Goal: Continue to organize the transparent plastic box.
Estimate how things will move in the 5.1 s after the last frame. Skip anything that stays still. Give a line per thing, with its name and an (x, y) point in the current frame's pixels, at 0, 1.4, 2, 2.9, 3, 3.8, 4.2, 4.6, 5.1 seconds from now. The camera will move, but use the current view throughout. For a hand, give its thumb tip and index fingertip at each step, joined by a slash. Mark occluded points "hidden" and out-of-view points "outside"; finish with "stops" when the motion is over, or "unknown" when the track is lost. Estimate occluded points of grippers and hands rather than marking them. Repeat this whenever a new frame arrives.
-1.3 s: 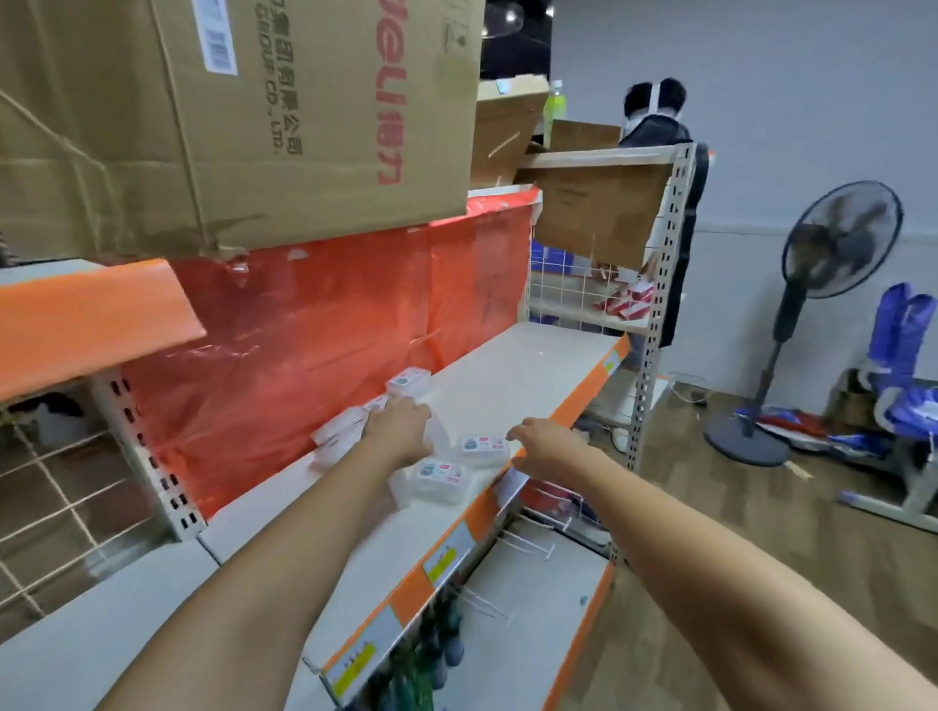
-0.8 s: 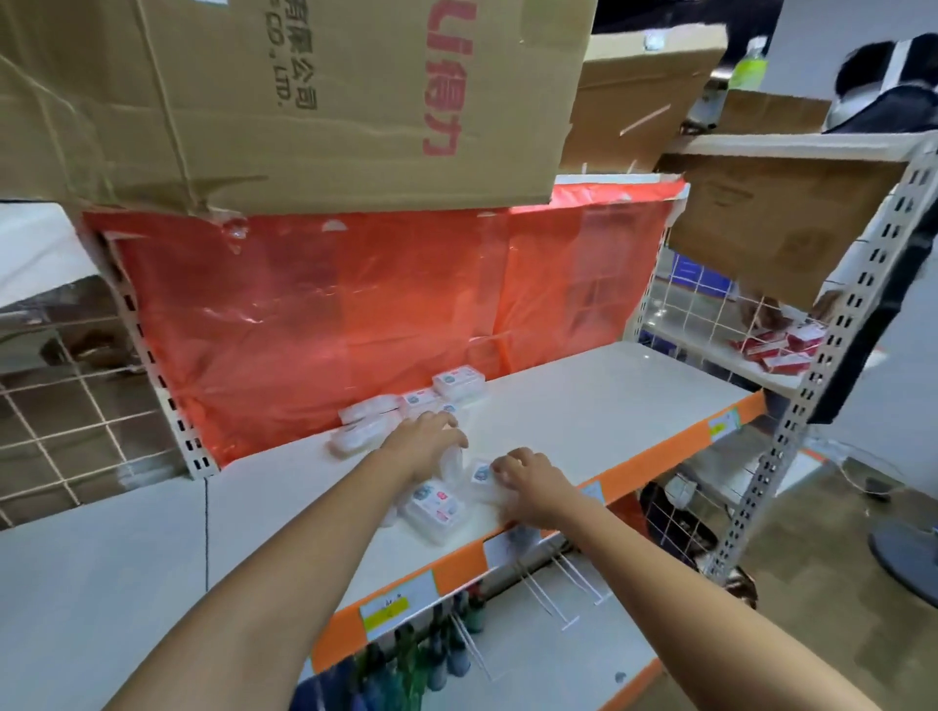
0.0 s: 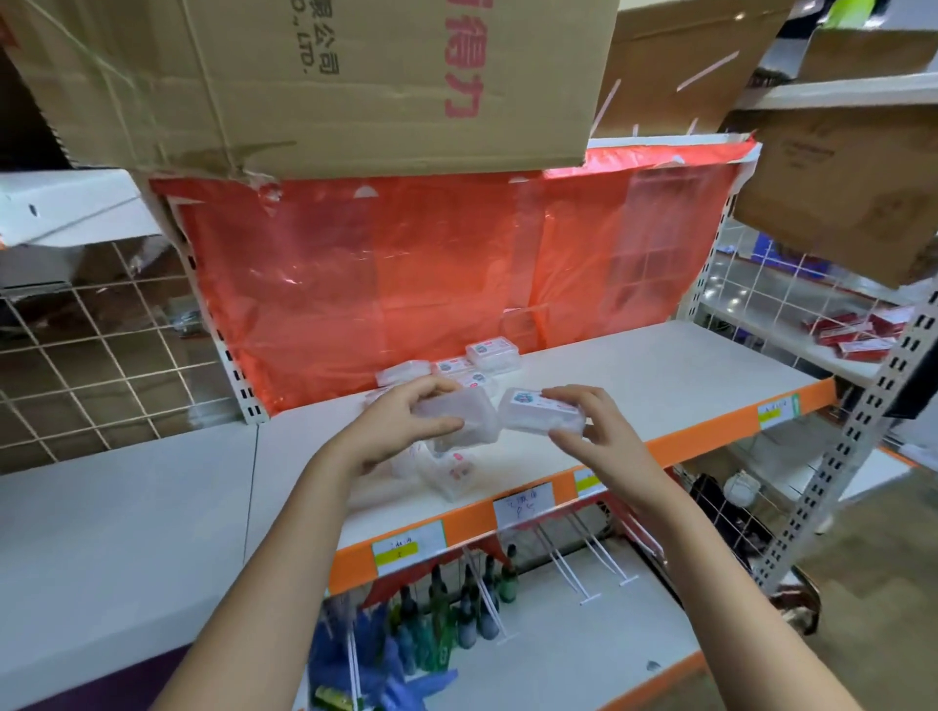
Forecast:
transparent plastic box with label: (459, 416) (426, 493) (406, 498) outside outside outside outside outside outside
transparent plastic box with label: (541, 412) (521, 472) (500, 485) (175, 570) (61, 608) outside outside outside outside
left hand: (464, 419)/(468, 392) (420, 519)/(424, 478) (364, 462)/(390, 478) outside/(17, 652) outside outside outside outside outside
right hand: (551, 428)/(540, 395) (533, 509)/(518, 457) (512, 519)/(499, 469) (204, 614)/(185, 521) (95, 660)/(78, 561) outside outside outside outside

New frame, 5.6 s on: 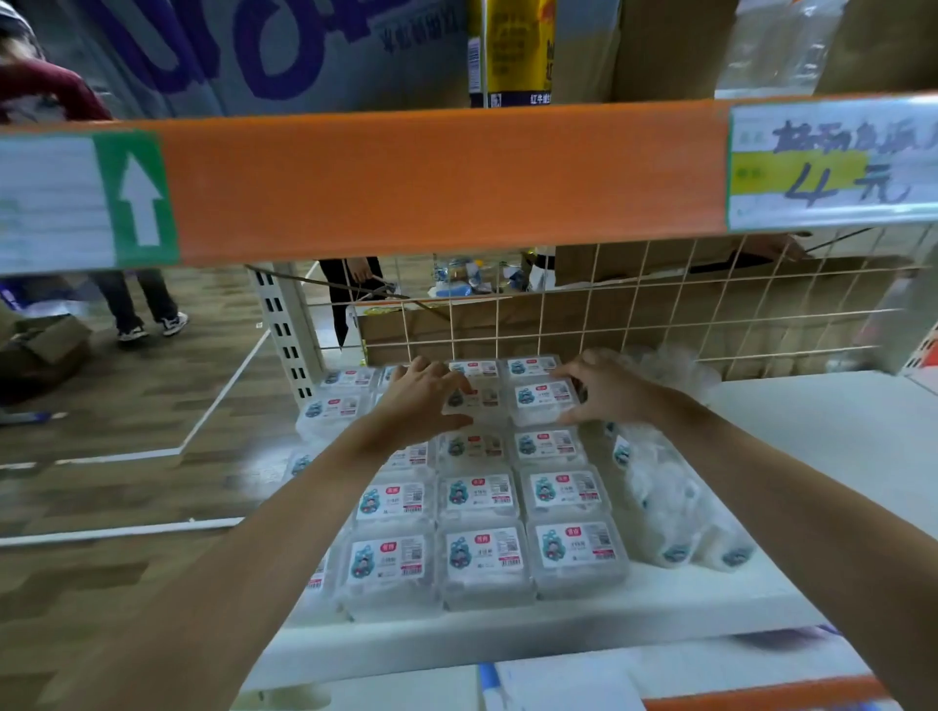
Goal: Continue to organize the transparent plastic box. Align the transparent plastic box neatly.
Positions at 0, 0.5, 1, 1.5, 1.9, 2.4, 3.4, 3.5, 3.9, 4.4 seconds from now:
left hand: (471, 415)/(469, 381) (510, 400)/(504, 371) (871, 423)/(859, 394) outside outside outside outside outside outside outside
right hand: (555, 417)/(551, 365) (559, 402)/(565, 351) (880, 426)/(877, 389) outside outside outside outside outside outside outside

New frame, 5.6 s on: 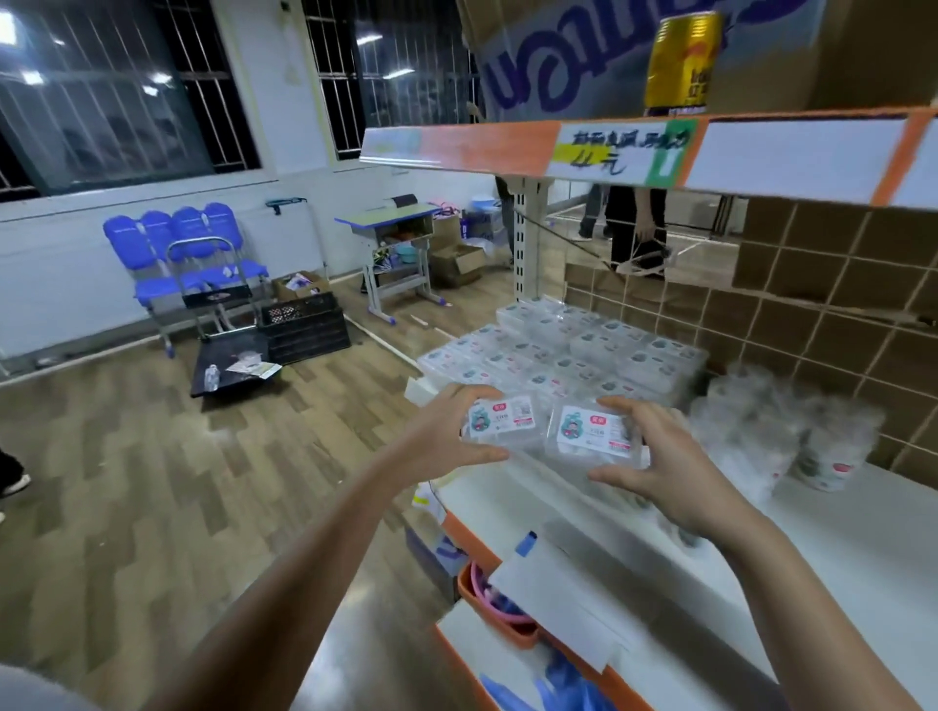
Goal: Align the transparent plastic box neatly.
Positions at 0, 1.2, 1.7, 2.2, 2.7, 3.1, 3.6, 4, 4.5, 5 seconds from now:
transparent plastic box with label: (503, 419) (492, 325) (496, 325) (494, 316) (488, 318) hidden hidden hidden hidden hidden
transparent plastic box with label: (595, 434) (539, 345) (544, 350) (539, 343) (538, 340) (538, 340) hidden hidden hidden hidden
left hand: (508, 448)/(500, 388) (483, 342)/(501, 315) (487, 339)/(503, 318) (501, 316)/(513, 307) (636, 371)/(655, 362) outside unknown
right hand: (584, 467)/(595, 396) (518, 343)/(549, 320) (522, 346)/(552, 328) (523, 336)/(550, 316) (660, 382)/(682, 372) outside unknown

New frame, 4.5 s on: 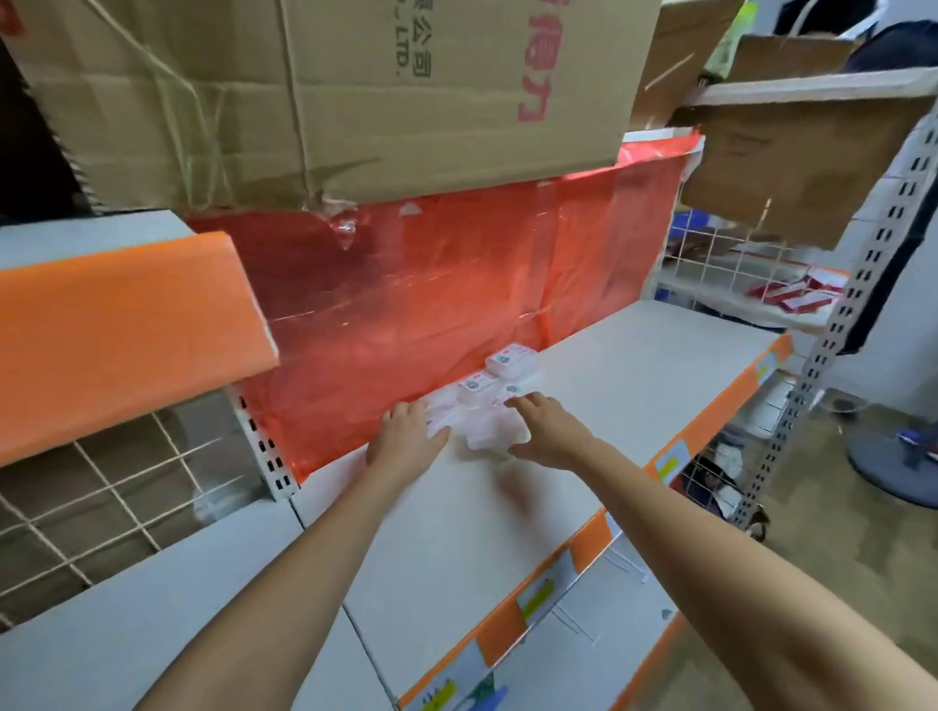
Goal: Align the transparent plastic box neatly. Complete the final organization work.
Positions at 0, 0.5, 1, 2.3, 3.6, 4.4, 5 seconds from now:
transparent plastic box with label: (437, 416) (434, 428) (423, 452) (456, 493) outside hidden hidden
transparent plastic box with label: (495, 425) (491, 425) (494, 408) (525, 432) outside hidden hidden
left hand: (446, 429)/(424, 405) (439, 449)/(408, 423) (432, 484)/(394, 439) (457, 529)/(427, 472) outside unknown
right hand: (507, 448)/(506, 399) (503, 444)/(493, 398) (504, 405)/(497, 405) (531, 446)/(506, 430) outside/(256, 670) unknown

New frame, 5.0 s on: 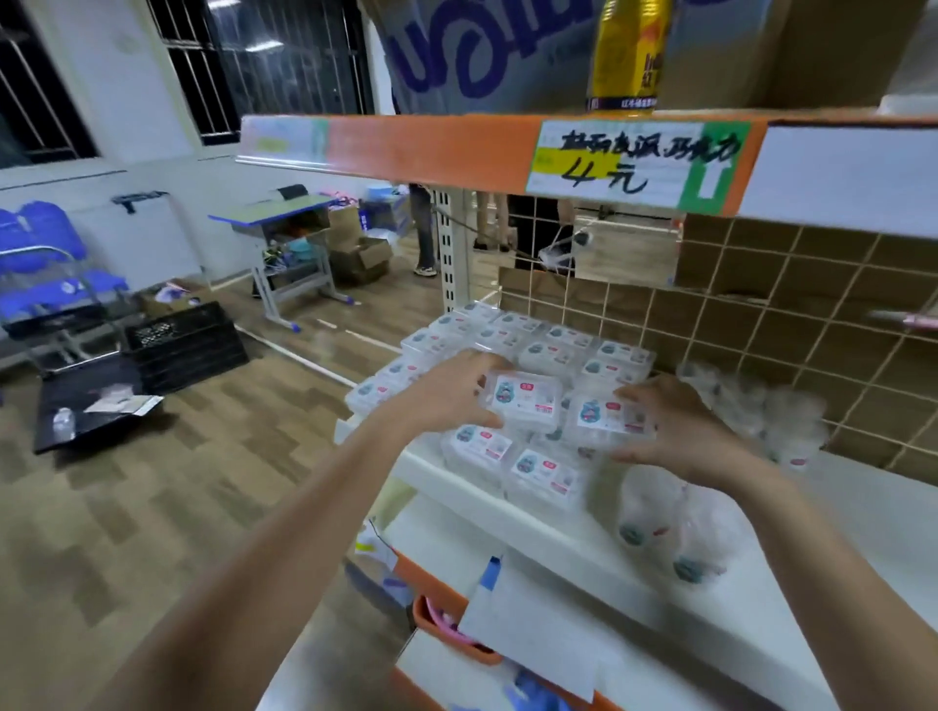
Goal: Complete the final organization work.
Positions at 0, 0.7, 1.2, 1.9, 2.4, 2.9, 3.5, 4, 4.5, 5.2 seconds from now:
transparent plastic box with label: (523, 399) (528, 372) (524, 364) hidden hidden hidden hidden hidden hidden hidden
transparent plastic box with label: (611, 419) (587, 389) (583, 386) hidden hidden hidden hidden hidden hidden hidden
left hand: (506, 421)/(511, 362) (515, 389)/(537, 349) (533, 376)/(554, 342) outside unknown
right hand: (601, 448)/(608, 383) (584, 418)/(609, 370) (588, 409)/(622, 371) outside unknown

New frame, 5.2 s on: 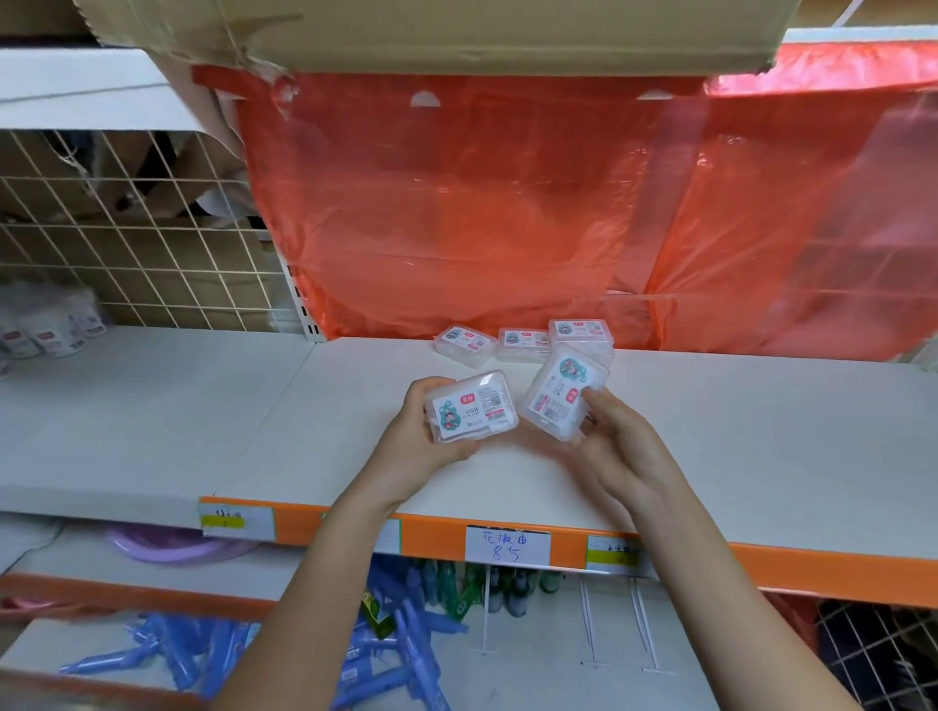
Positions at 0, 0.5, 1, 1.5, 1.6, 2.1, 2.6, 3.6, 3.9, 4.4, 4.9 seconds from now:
transparent plastic box with label: (472, 408) (469, 420) (381, 424) outside outside outside outside outside outside outside outside
transparent plastic box with label: (563, 391) (540, 417) (463, 394) (147, 454) (54, 473) outside outside outside outside stops
left hand: (476, 447)/(457, 386) (473, 455)/(454, 399) (383, 451)/(362, 403) (18, 544)/outside outside outside outside outside outside outside outside
right hand: (577, 393)/(565, 370) (547, 400)/(534, 394) (461, 427)/(467, 370) (176, 480)/(157, 416) (85, 502)/(67, 435) outside outside outside outside outside outside

